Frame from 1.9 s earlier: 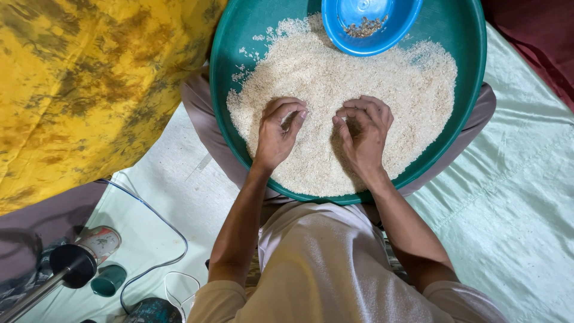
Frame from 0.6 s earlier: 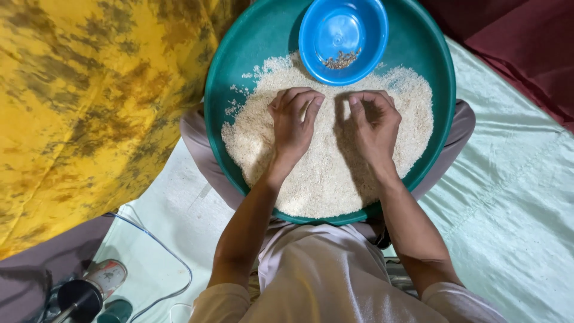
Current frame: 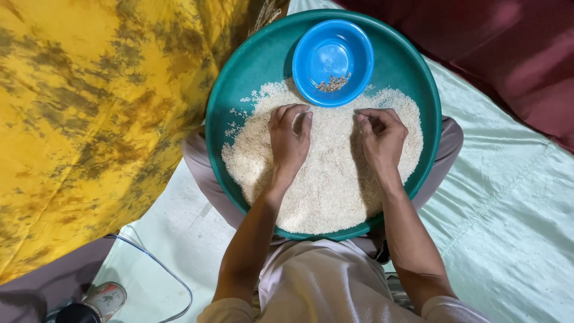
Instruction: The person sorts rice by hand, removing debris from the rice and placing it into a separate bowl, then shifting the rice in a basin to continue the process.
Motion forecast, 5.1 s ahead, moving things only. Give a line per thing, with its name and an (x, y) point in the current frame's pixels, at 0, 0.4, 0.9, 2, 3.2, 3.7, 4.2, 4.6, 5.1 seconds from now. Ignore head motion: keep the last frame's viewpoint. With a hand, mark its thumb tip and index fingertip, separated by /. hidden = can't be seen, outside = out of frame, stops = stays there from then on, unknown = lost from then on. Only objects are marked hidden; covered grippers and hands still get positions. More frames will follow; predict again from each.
pile of white rice: (323, 157) (322, 158) (322, 157) (308, 158) stops
left hand: (312, 113)/(310, 109) (313, 123)/(309, 115) (313, 124)/(310, 116) (305, 137)/(302, 129) (314, 180)/(301, 157) (308, 164)/(304, 157) (303, 164)/(305, 160) (300, 168)/(304, 159) (299, 169)/(305, 160)
right hand: (359, 118)/(359, 114) (347, 125)/(348, 120) (347, 125)/(347, 121) (308, 142)/(308, 132) (330, 182)/(331, 162) (315, 162)/(316, 160) (310, 160)/(309, 159) stops

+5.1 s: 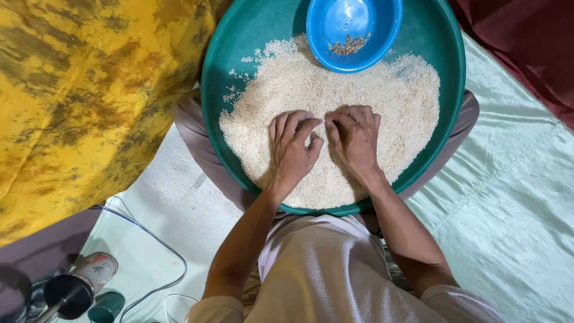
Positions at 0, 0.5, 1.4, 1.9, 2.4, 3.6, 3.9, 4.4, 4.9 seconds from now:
left hand: (313, 133)/(319, 124) (331, 133)/(335, 125) (342, 145)/(342, 141) (342, 148)/(341, 143) (341, 149)/(340, 143) (319, 135)/(318, 127) (328, 130)/(322, 116) (325, 131)/(321, 119) (320, 130)/(321, 118)
right hand: (326, 122)/(325, 122) (341, 136)/(340, 132) (347, 151)/(347, 142) (349, 149)/(345, 144) (347, 151)/(344, 144) (349, 136)/(343, 134) (334, 125)/(333, 125) (326, 124)/(328, 122) (329, 123)/(327, 122)

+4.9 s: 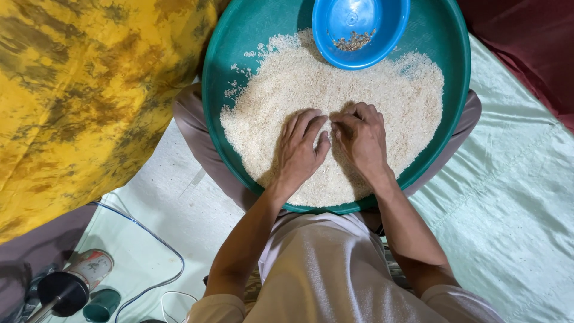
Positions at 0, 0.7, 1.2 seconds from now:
left hand: (326, 131)/(326, 118) (324, 131)/(327, 118) (342, 141)/(344, 130)
right hand: (334, 123)/(332, 123) (333, 122)/(332, 121) (349, 140)/(348, 138)

